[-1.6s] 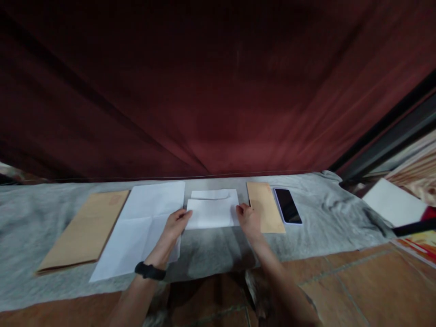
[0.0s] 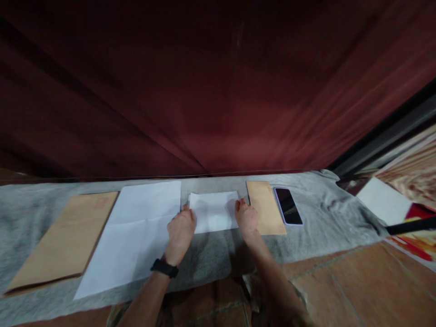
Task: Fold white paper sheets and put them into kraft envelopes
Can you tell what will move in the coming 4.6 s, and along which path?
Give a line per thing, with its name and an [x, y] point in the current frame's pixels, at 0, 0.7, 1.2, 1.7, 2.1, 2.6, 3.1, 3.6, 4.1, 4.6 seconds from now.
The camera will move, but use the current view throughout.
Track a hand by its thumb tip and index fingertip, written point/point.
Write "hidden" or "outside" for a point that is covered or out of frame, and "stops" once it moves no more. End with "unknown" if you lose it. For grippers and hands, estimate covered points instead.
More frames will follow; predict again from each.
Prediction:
left hand: [190, 212]/[187, 213] [189, 215]/[187, 212] [188, 216]/[188, 208] [187, 217]/[188, 209] [184, 217]/[185, 209] [219, 228]/[222, 214] [227, 235]/[224, 217] [228, 237]/[225, 218] [225, 237]/[222, 218] [226, 248]/[214, 225]
right hand: [240, 203]/[241, 206] [239, 202]/[242, 205] [239, 202]/[241, 206] [239, 203]/[242, 206] [238, 204]/[242, 206] [238, 205]/[242, 206] [238, 204]/[242, 205] [229, 208]/[230, 201] [215, 218]/[213, 208] [222, 219]/[221, 205]

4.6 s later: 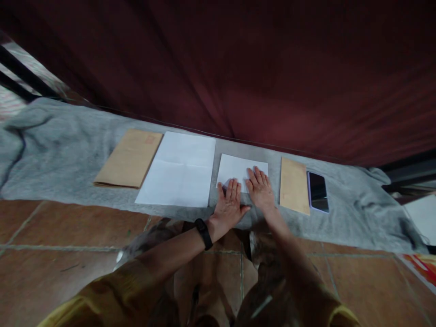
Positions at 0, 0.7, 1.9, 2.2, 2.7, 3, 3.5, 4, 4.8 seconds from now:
folded white paper sheet: [243, 175] [242, 174] [242, 174] [241, 175] [241, 174] [241, 175] [243, 176] [249, 186] [245, 175]
left hand: [248, 206]/[241, 185] [245, 195]/[246, 181] [243, 180]/[243, 164] [243, 177]/[238, 163] [237, 181]/[229, 165] [236, 183]/[233, 168] [231, 184]/[233, 172] [227, 174]/[230, 163] [226, 170]/[225, 161]
right hand: [248, 182]/[249, 170] [253, 176]/[253, 167] [252, 174]/[255, 164] [252, 175]/[254, 164] [253, 174]/[256, 165] [253, 172]/[253, 163] [249, 163]/[247, 158] [262, 169]/[261, 175] [261, 178]/[261, 177]

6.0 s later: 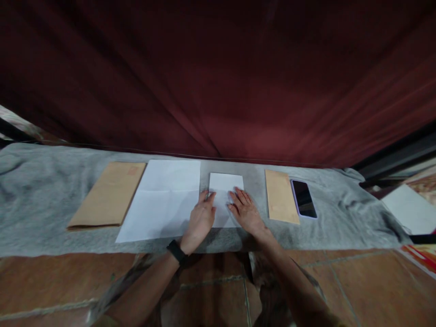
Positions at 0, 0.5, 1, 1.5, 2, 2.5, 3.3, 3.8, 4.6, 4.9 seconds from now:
left hand: [211, 207]/[215, 194] [234, 206]/[228, 191] [233, 215]/[227, 196] [234, 227]/[234, 211] [239, 237]/[235, 218] [243, 246]/[240, 221] [241, 254]/[237, 226] [224, 231]/[223, 215] [216, 220]/[222, 216] [218, 213]/[217, 217]
right hand: [230, 207]/[230, 194] [235, 206]/[230, 194] [238, 205]/[234, 193] [229, 208]/[224, 195] [215, 198]/[209, 190] [212, 186]/[210, 175] [239, 204]/[238, 192] [233, 227]/[229, 209] [238, 225]/[229, 214] [242, 214]/[238, 215]

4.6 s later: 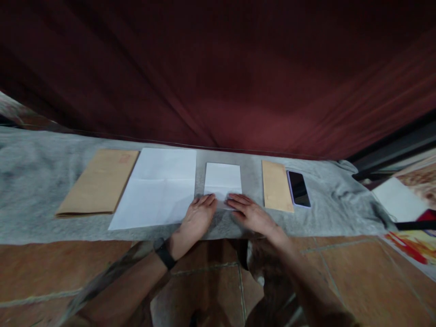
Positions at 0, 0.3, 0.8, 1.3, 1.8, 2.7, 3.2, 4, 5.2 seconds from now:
left hand: [212, 208]/[218, 205] [214, 201]/[213, 205] [206, 194]/[206, 196] [207, 188]/[203, 183] [206, 191]/[208, 186] [204, 190]/[209, 185] [204, 188]/[208, 183] [203, 188]/[208, 184] [225, 203]/[226, 192]
right hand: [234, 213]/[225, 203] [238, 203]/[234, 204] [238, 192]/[240, 198] [237, 188]/[238, 192] [238, 184]/[239, 192] [240, 184]/[240, 186] [239, 182]/[239, 186] [241, 187]/[239, 188] [239, 186]/[242, 187]

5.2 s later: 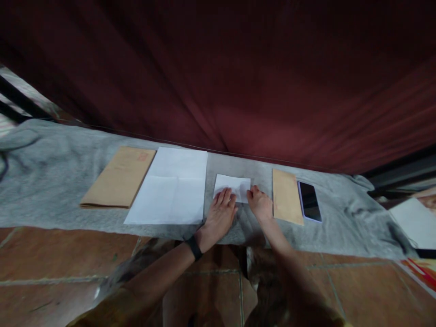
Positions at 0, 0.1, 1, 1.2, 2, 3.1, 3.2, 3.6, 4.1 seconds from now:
left hand: [235, 208]/[236, 197] [239, 214]/[238, 199] [241, 217]/[237, 200] [240, 218]/[237, 201] [235, 219]/[222, 198] [227, 194]/[225, 179] [226, 195]/[223, 180] [224, 200]/[219, 185] [219, 199]/[226, 193]
right hand: [249, 192]/[251, 193] [250, 192]/[251, 193] [230, 198]/[227, 189] [230, 199]/[226, 189] [239, 201]/[242, 187] [235, 197]/[236, 184] [236, 197]/[237, 185] [239, 198]/[243, 185] [232, 206]/[233, 191]

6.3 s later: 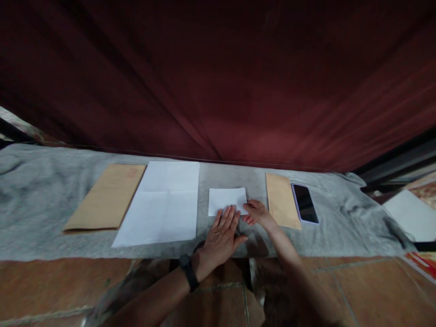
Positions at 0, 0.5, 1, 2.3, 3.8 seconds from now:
left hand: [247, 240]/[241, 215] [242, 238]/[235, 212] [231, 235]/[219, 210] [231, 209]/[230, 194] [231, 209]/[223, 192]
right hand: [239, 206]/[244, 211] [234, 207]/[229, 196] [233, 213]/[236, 197] [236, 206]/[238, 194] [250, 222]/[242, 212]

